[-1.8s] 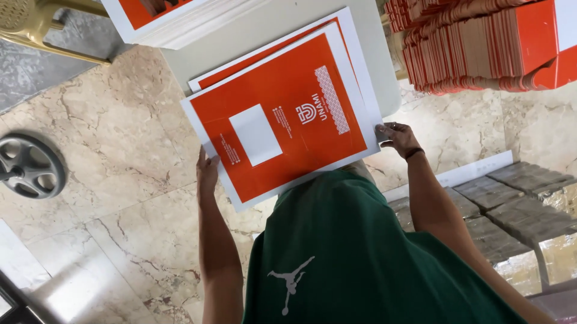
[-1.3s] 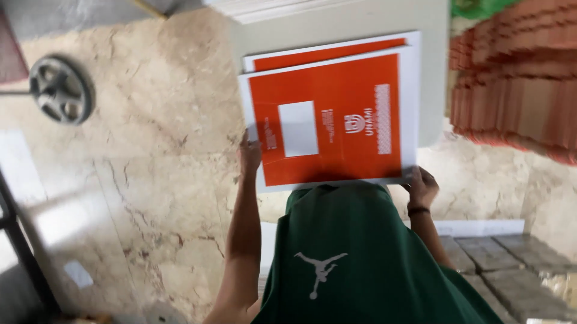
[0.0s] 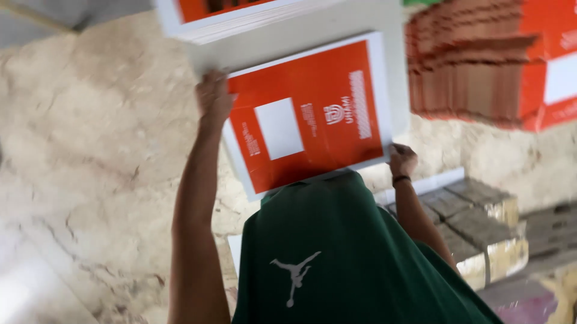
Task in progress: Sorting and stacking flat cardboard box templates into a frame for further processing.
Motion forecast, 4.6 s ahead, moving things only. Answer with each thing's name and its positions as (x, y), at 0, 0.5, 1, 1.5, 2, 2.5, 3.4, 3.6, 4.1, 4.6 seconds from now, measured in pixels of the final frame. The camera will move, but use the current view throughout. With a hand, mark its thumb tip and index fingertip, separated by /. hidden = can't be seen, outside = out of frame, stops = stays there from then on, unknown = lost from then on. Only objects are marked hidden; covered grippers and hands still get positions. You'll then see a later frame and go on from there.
orange die-cut box templates: (305, 117) (307, 114) (307, 112) (307, 112) (304, 116) (307, 124) (313, 130) (310, 126) (305, 125) (314, 124)
left hand: (239, 92)/(227, 70) (235, 92)/(223, 73) (234, 92)/(222, 75) (234, 90)/(222, 72) (240, 104)/(234, 90) (241, 98)/(237, 83) (224, 107)/(221, 97) (231, 108)/(215, 94) (371, 139)/(347, 111) (361, 139)/(353, 103)
right hand: (391, 146)/(394, 144) (391, 145)/(393, 144) (390, 146)/(392, 145) (389, 145)/(390, 144) (386, 145)/(391, 142) (390, 152)/(397, 152) (385, 159)/(378, 158) (384, 150)/(379, 153) (376, 156)/(373, 158) (391, 151)/(392, 156)

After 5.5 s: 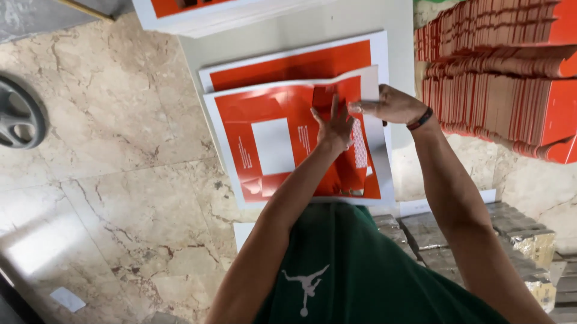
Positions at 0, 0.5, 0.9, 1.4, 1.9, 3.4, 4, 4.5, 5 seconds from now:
orange die-cut box templates: (299, 144) (296, 138) (285, 137) (286, 139) (299, 141) (314, 140) (307, 134) (309, 139) (308, 146)
left hand: (348, 146)/(352, 119) (329, 146)/(337, 117) (288, 178)/(291, 153) (276, 183)/(288, 164) (289, 174)/(325, 175) (308, 161)/(343, 148) (258, 187)/(283, 155) (260, 177)/(288, 154) (256, 170)/(283, 139)
right hand: (362, 107)/(362, 107) (434, 242)/(455, 242) outside outside (326, 198)/(316, 194) (324, 188)/(322, 181) (274, 189)/(281, 188) (271, 198)/(274, 209) (253, 214)/(256, 199)

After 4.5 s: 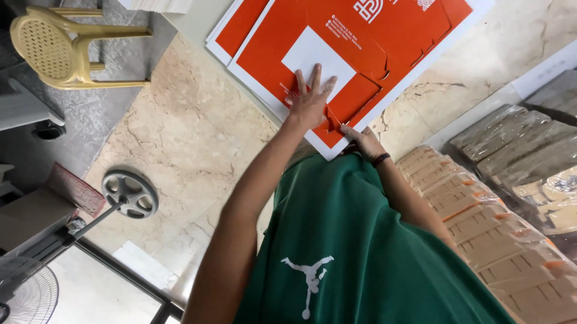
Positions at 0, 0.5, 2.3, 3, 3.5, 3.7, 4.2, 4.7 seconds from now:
orange die-cut box templates: (347, 38) (349, 40) (323, 61) (337, 29) (335, 30) (336, 31) (336, 35) (335, 29)
left hand: (320, 114)/(334, 72) (312, 111)/(321, 59) (368, 107)/(371, 104) (317, 147)/(292, 144) (438, 28)/outside (441, 26)/outside (419, 32)/outside (413, 47)/outside
right hand: (341, 126)/(351, 136) (327, 141)/(323, 128) outside outside outside outside (453, 32)/(460, 52) (448, 29)/(431, 41)

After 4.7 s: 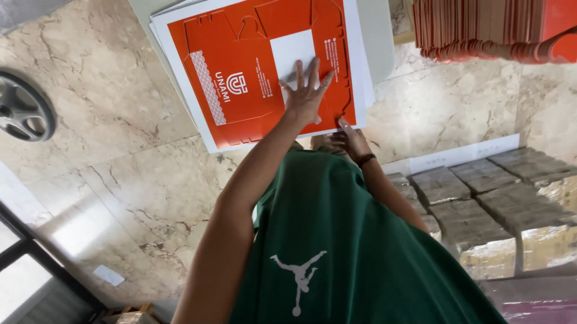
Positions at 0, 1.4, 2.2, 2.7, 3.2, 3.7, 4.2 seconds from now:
orange die-cut box templates: (264, 72) (276, 66) (279, 66) (277, 64) (280, 72) (279, 75) (284, 69)
left hand: (318, 117)/(332, 70) (329, 99)/(343, 60) (313, 97)/(316, 66) (272, 114)/(268, 76) (289, 121)/(278, 73) (275, 105)/(282, 71) (279, 106)/(280, 69)
right hand: (341, 119)/(335, 117) (351, 97)/(356, 103) (347, 103)/(343, 116) (275, 112)/(287, 121) (285, 114)/(292, 132) (272, 112)/(285, 132) (282, 102)/(294, 123)

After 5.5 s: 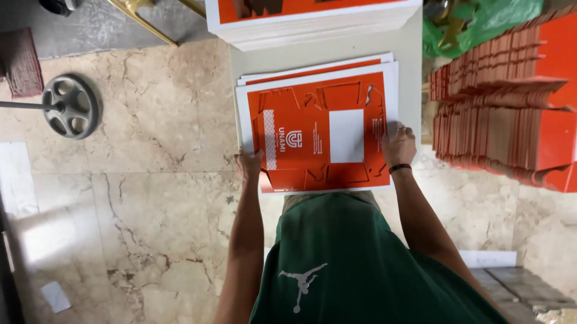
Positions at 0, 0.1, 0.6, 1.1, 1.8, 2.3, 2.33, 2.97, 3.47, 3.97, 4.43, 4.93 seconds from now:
white-edged orange cardboard offcut frames: (317, 131) (318, 128) (319, 131) (320, 134) (315, 35) outside outside outside outside outside stops
left hand: (263, 149)/(242, 145) (263, 148)/(243, 145) (262, 147)/(246, 140) (260, 148)/(244, 136) (223, 70)/(193, 49) outside outside (249, 44)/(249, 27) (250, 36)/(248, 22) (282, 167)/(260, 150) (280, 154)/(268, 148) (274, 178)/(264, 155)
right hand: (383, 132)/(396, 127) (385, 130)/(394, 124) (388, 131)/(401, 126) (390, 136)/(406, 126) (424, 35)/(452, 13) outside outside (366, 17)/(371, 0) (368, 16)/outside (370, 150)/(389, 129) (377, 125)/(395, 115) unknown

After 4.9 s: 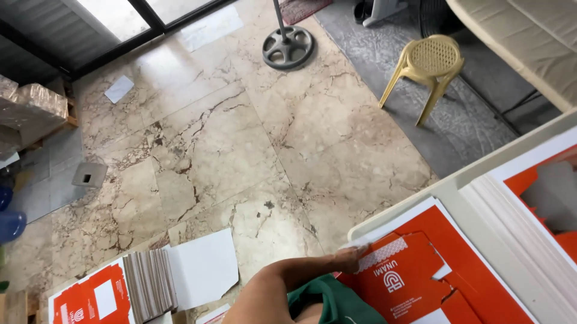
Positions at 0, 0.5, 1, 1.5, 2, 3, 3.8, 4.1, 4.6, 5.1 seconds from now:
orange die-cut box templates: (417, 297) outside outside outside outside hidden outside outside hidden hidden
white-bordered orange printed sheets: (437, 243) (437, 243) (437, 243) (437, 243) (437, 243) (431, 285) (419, 279) (423, 280) stops
left hand: (356, 262)/(370, 242) (401, 268)/(412, 264) outside outside outside (443, 204)/(447, 185) (433, 205)/(434, 193) (432, 207)/(435, 195) (435, 207)/(435, 196) (430, 207)/(434, 195)

